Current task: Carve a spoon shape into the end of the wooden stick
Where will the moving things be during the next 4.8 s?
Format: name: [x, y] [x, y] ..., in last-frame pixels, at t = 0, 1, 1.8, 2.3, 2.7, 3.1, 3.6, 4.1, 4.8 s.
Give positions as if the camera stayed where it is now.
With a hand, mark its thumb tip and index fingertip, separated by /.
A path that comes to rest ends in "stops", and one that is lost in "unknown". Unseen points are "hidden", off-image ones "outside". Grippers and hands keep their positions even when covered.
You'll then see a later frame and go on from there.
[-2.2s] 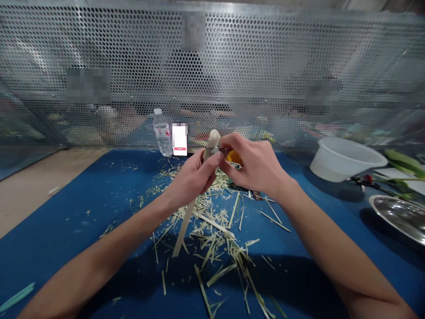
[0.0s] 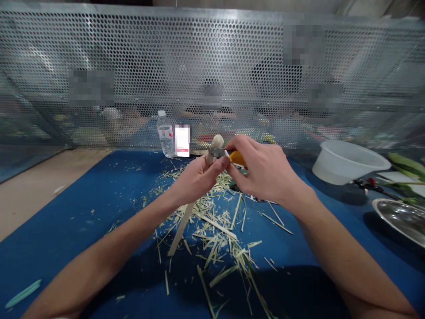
left hand: [231, 160]/[216, 173] [233, 162]/[213, 178] [231, 162]/[211, 179] [232, 165]/[213, 178] [227, 157]/[213, 177] [233, 164]/[219, 164] [232, 162]/[215, 174] [232, 162]/[215, 173] [236, 169]/[214, 177]
right hand: [228, 162]/[229, 153] [225, 158]/[225, 158] [227, 159]/[225, 154] [226, 163]/[218, 149] [224, 160]/[218, 149] [223, 164]/[216, 150] [226, 160]/[221, 155] [227, 160]/[224, 153] [228, 167]/[218, 155]

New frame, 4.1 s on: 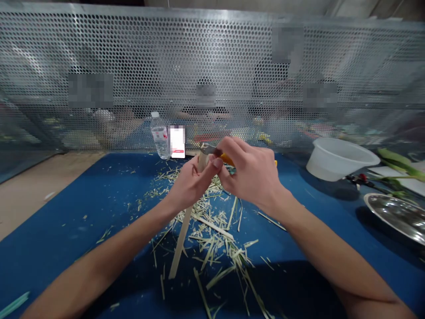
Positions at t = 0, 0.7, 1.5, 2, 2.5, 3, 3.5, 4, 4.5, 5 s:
left hand: [224, 163]/[209, 175] [229, 171]/[208, 179] [231, 182]/[212, 183] [231, 182]/[211, 183] [230, 183]/[211, 184] [231, 183]/[210, 184] [232, 183]/[212, 183] [233, 181]/[210, 183] [233, 176]/[213, 175] [234, 182]/[212, 175]

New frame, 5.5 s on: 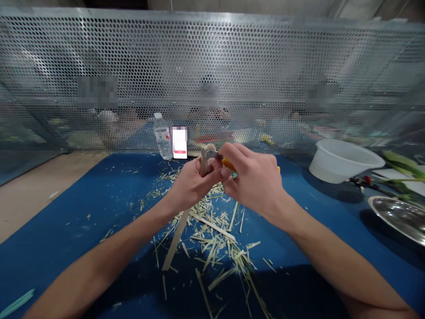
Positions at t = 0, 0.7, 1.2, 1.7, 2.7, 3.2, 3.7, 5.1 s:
flat wooden stick with spoon-shaped end: [186, 213] [189, 214] [188, 217] [188, 217] [191, 216] [195, 215] [196, 208] [204, 205]
yellow utility knife: [232, 165] [231, 164] [232, 164] [233, 161] [243, 154] [244, 145] [242, 155] [252, 149]
left hand: [236, 177]/[213, 176] [236, 180]/[215, 178] [231, 174]/[216, 178] [236, 176]/[214, 176] [225, 176]/[215, 177] [228, 177]/[220, 177] [202, 158]/[222, 161] [209, 155]/[223, 157]
right hand: [223, 166]/[217, 158] [225, 171]/[218, 162] [224, 172]/[216, 161] [224, 166]/[223, 161] [223, 156]/[225, 148] [231, 142]/[233, 148] [223, 151]/[242, 163] [234, 147]/[235, 138]

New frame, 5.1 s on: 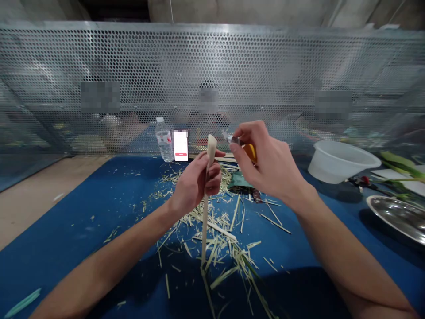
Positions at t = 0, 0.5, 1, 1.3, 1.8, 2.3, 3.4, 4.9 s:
flat wooden stick with spoon-shaped end: [207, 203] [209, 203] [210, 203] [198, 187] [197, 199] [199, 200] [251, 186] [233, 183]
yellow utility knife: [250, 150] [253, 147] [253, 147] [266, 140] [246, 193] [248, 200] [242, 198] [236, 202]
left hand: [211, 155]/[224, 158] [216, 161]/[225, 153] [219, 159]/[229, 156] [224, 177]/[221, 175] [225, 204]/[224, 204] [224, 205]/[223, 204] [275, 166]/[254, 153] [248, 173]/[236, 157]
right hand: [234, 148]/[234, 140] [238, 142]/[239, 135] [238, 141]/[239, 135] [247, 134]/[249, 130] [237, 195]/[237, 189] [238, 199]/[236, 196] [223, 190]/[220, 182] [215, 200]/[214, 194]

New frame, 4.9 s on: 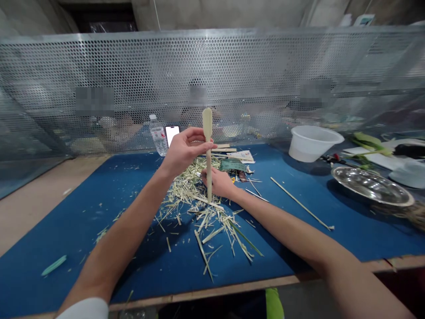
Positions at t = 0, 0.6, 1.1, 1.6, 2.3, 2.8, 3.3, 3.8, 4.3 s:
flat wooden stick with spoon-shaped end: [209, 155] [208, 155] [208, 156] [208, 157] [196, 165] [196, 167] [195, 169] [197, 171] [197, 174]
yellow utility knife: [222, 182] [223, 181] [223, 182] [227, 168] [224, 146] [226, 143] stops
left hand: [216, 145]/[210, 136] [215, 145]/[211, 141] [214, 145]/[211, 141] [215, 145]/[212, 141] [207, 141]/[215, 135] [210, 139]/[215, 140] [209, 138]/[207, 146] stops
right hand: [205, 181]/[204, 177] [205, 182]/[203, 176] [204, 182]/[202, 178] [216, 155]/[213, 155] [208, 144]/[206, 140] [208, 144]/[208, 140] [207, 143]/[208, 139] [210, 144]/[211, 141] [210, 144]/[211, 141]

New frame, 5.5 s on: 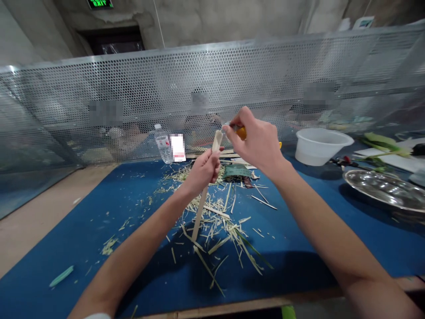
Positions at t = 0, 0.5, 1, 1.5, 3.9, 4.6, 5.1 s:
flat wooden stick with spoon-shaped end: [205, 189] [204, 184] [209, 181] [209, 185] [194, 197] stops
yellow utility knife: [244, 134] [233, 149] [233, 149] [232, 148] [225, 154] stops
left hand: [221, 151]/[225, 155] [217, 150]/[219, 152] [220, 150]/[218, 155] [220, 143]/[217, 157] [219, 149]/[211, 162] stops
right hand: [225, 128]/[229, 126] [217, 153]/[221, 149] [219, 151]/[221, 149] [219, 146]/[214, 140] [215, 152]/[213, 149] [216, 153]/[213, 150] [213, 155]/[209, 149]

